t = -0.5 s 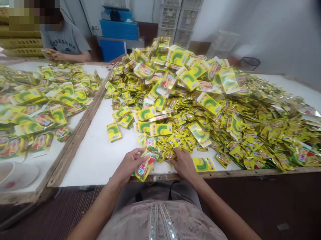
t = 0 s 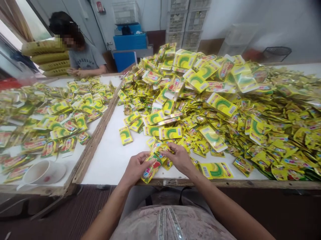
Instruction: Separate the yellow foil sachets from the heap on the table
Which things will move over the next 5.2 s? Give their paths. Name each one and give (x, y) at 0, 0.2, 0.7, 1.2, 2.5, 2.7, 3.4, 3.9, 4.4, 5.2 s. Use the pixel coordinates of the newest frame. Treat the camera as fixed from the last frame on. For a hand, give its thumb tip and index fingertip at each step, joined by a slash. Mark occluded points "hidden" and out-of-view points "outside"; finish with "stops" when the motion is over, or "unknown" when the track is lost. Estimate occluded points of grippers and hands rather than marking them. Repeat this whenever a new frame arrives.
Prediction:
yellow watermelon-print packet: (151, 169) (148, 169) (148, 168) (148, 170) (77, 128) (70, 135) stops
small yellow sachet: (162, 149) (160, 150) (156, 152) (152, 154) hidden hidden hidden hidden hidden hidden
yellow watermelon-print packet: (137, 125) (137, 125) (137, 125) (137, 125) (137, 125) (137, 125) (138, 114) (130, 138) (132, 154) (140, 160)
small green sachet: hidden hidden hidden hidden hidden hidden (136, 141) (148, 130) (146, 144) (151, 151)
left hand: (156, 160)/(155, 154) (153, 161)/(152, 155) (151, 162)/(151, 154) (150, 160)/(151, 154) (97, 128)/(79, 123) (115, 124)/(112, 120) (134, 121)/(135, 117) (125, 141)/(130, 133) (129, 157)/(135, 144) (140, 153)/(140, 148)
right hand: (160, 151)/(166, 153) (159, 153)/(162, 155) (157, 153)/(157, 153) (153, 157)/(155, 157) (146, 139)/(144, 140) (139, 135)/(139, 136) (140, 139)/(139, 142) (150, 129)/(152, 129) (149, 142)/(145, 138) (150, 145)/(149, 145)

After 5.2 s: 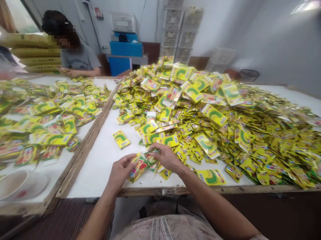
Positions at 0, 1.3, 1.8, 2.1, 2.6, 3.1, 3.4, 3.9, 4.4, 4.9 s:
yellow watermelon-print packet: (138, 169) (151, 171) (146, 174) (146, 171) (138, 177) (132, 174) (133, 180) (62, 127) (61, 134) (61, 134)
small green sachet: (150, 159) (159, 159) hidden hidden hidden hidden hidden hidden hidden hidden
small yellow sachet: hidden (184, 151) (154, 157) (151, 153) (145, 159) hidden hidden hidden hidden hidden
yellow watermelon-print packet: (121, 139) (121, 139) (121, 139) (121, 139) (121, 139) (121, 139) (121, 139) (121, 139) (123, 143) (114, 157)
left hand: (139, 161)/(137, 155) (154, 161)/(151, 157) (148, 166)/(148, 159) (144, 164)/(144, 157) (138, 168)/(141, 160) (130, 166)/(132, 158) (130, 167)/(133, 161) (71, 129)/(57, 126) (130, 141)/(118, 138) (123, 159)/(113, 151)
right hand: (149, 153)/(148, 152) (179, 150)/(180, 152) (152, 161)/(159, 164) (152, 155)/(154, 155) (144, 162)/(148, 166) (138, 159)/(136, 160) (129, 172)/(131, 176) (145, 144)/(143, 147) (143, 138)/(141, 134) (140, 146)/(137, 143)

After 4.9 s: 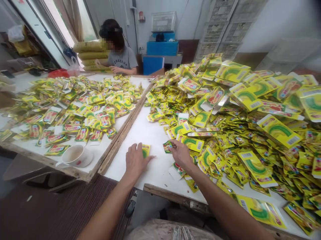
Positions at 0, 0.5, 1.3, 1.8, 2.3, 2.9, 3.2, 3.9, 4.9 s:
yellow watermelon-print packet: (145, 152) (149, 158) (146, 154) (139, 153) (138, 156) (129, 165) (138, 159) stops
small green sachet: (169, 147) (158, 142) (150, 144) (144, 143) (142, 145) (133, 152) (142, 149) stops
small green sachet: hidden hidden hidden hidden (164, 118) (152, 154) (154, 148) (171, 166) (161, 166)
left hand: (152, 156)/(143, 145) (149, 155)/(148, 150) (146, 148)/(146, 147) (140, 147)/(140, 146) (137, 150)/(138, 148) (128, 158)/(128, 155) (140, 153)/(138, 152) (171, 163)/(168, 167) (158, 173)/(154, 173)
right hand: (169, 147)/(166, 143) (159, 143)/(160, 142) (168, 117)/(167, 115) (173, 118)/(173, 115) (167, 123)/(166, 121) (157, 161)/(154, 162) (160, 156)/(155, 155) (172, 158)/(173, 163) (160, 165)/(162, 163)

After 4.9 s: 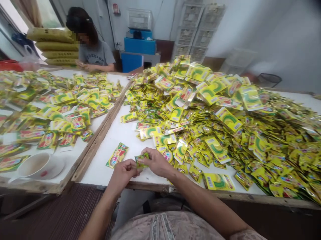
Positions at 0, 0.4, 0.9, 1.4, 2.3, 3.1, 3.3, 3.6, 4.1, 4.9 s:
yellow watermelon-print packet: (117, 155) (120, 153) (129, 157) (142, 168) (141, 170) (142, 171) (139, 161) (89, 127) (69, 140) (69, 140)
small green sachet: (122, 147) (124, 148) (134, 145) hidden hidden hidden hidden hidden hidden hidden
small green sachet: (141, 161) (145, 161) (144, 164) (144, 164) (144, 164) (144, 164) (144, 164) (144, 164) (143, 157) (156, 159)
small yellow sachet: hidden hidden (197, 146) (156, 150) (149, 155) hidden hidden hidden hidden hidden
yellow watermelon-print packet: (166, 155) (166, 155) (166, 155) (166, 155) (166, 155) (166, 155) (166, 155) (166, 155) (166, 155) (165, 163)
left hand: (138, 167)/(135, 168) (124, 154)/(111, 147) (133, 150)/(129, 148) (147, 159)/(144, 153) (147, 161)/(146, 155) (147, 159)/(147, 153) (147, 163)/(146, 156) (105, 131)/(95, 127) (144, 157)/(140, 156) (157, 162)/(152, 160)
right hand: (140, 159)/(141, 158) (152, 158)/(150, 157) (202, 152)/(196, 145) (162, 151)/(159, 154) (153, 157)/(152, 159) (146, 165)/(146, 152) (144, 157)/(142, 142) (165, 148)/(162, 143) (159, 151)/(162, 144) (158, 158)/(160, 159)

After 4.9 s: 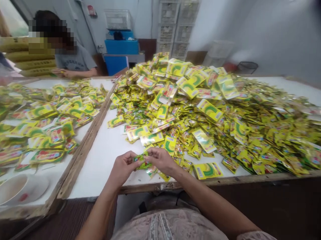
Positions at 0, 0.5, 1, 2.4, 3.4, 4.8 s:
small green sachet: (141, 160) (157, 159) hidden hidden hidden hidden
yellow watermelon-print packet: (154, 164) (154, 167) (154, 166) (152, 167) hidden (143, 169)
small yellow sachet: hidden hidden hidden hidden (174, 148) (153, 151)
left hand: (145, 163)/(140, 161) (161, 154)/(158, 152) (158, 151)/(156, 152) (147, 152)/(147, 149) unknown
right hand: (144, 158)/(148, 159) (181, 157)/(175, 147) (182, 155)/(178, 150) (157, 153)/(155, 154) (169, 150)/(170, 151) (152, 154)/(161, 157)

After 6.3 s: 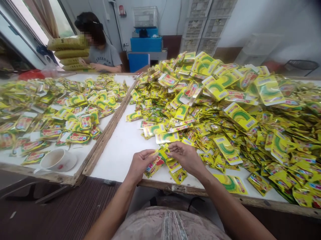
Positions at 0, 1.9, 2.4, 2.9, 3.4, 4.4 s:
yellow watermelon-print packet: (173, 165) (173, 165) (168, 160) (149, 153) (156, 166) (159, 171)
small green sachet: hidden hidden (153, 111) (151, 117) (170, 154) (162, 163)
left hand: (157, 155)/(156, 152) (163, 163)/(173, 157) (164, 164)/(171, 156) (147, 160)/(152, 153) (157, 163)/(157, 159) (159, 163)/(158, 158)
right hand: (166, 153)/(167, 151) (190, 146)/(194, 134) (155, 119)/(149, 113) (153, 119)/(152, 118) (170, 157)/(172, 158) (172, 156)/(170, 155)

